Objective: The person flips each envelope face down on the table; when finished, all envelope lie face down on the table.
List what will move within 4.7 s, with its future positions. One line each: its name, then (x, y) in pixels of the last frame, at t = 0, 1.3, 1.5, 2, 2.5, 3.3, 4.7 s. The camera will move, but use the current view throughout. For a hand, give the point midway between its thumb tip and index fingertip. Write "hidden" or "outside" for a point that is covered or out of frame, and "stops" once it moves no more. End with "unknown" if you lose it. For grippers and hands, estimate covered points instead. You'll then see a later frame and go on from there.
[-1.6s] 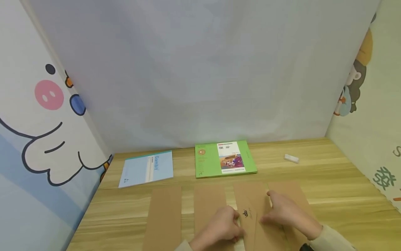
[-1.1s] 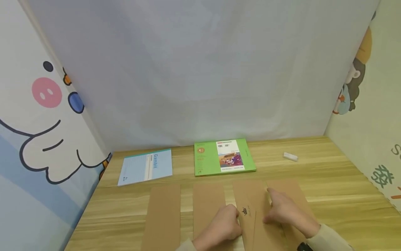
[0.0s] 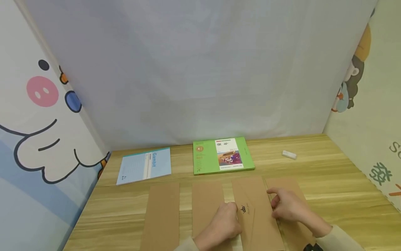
left hand: (230, 218) (243, 211) (245, 211) (250, 208) (253, 207) (252, 199) (242, 201)
right hand: (264, 199) (262, 193) (261, 193) (259, 196) (257, 197) (253, 199) (251, 199)

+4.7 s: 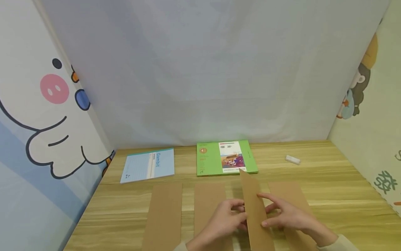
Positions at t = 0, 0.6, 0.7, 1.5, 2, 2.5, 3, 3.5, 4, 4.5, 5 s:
left hand: (244, 204) (236, 207) (236, 207) (235, 213) (245, 211) (262, 220) (274, 216) (275, 225) (274, 222) (274, 223) (275, 227)
right hand: (254, 202) (259, 208) (259, 208) (259, 212) (269, 206) (287, 205) (298, 207) (301, 211) (300, 211) (300, 209) (305, 206)

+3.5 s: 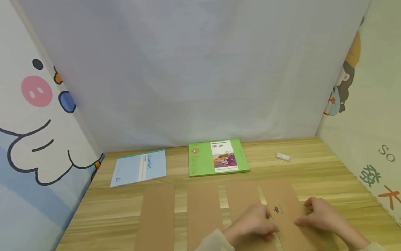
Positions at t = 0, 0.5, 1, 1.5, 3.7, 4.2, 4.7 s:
brown paper envelope: (286, 214) (286, 214) (286, 214) (289, 212) (292, 210) stops
left hand: (267, 222) (266, 219) (266, 220) (267, 224) (280, 216) (283, 212) (287, 210)
right hand: (292, 207) (290, 207) (291, 205) (296, 202) (290, 199) (289, 202) (286, 204)

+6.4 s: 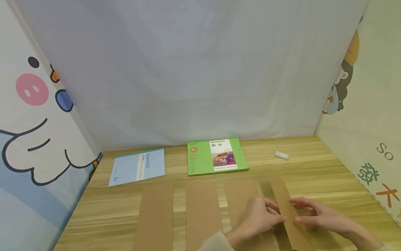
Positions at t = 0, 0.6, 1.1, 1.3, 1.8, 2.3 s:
left hand: (275, 208) (270, 209) (267, 212) (267, 215) (266, 219) unknown
right hand: (286, 203) (288, 206) (291, 210) stops

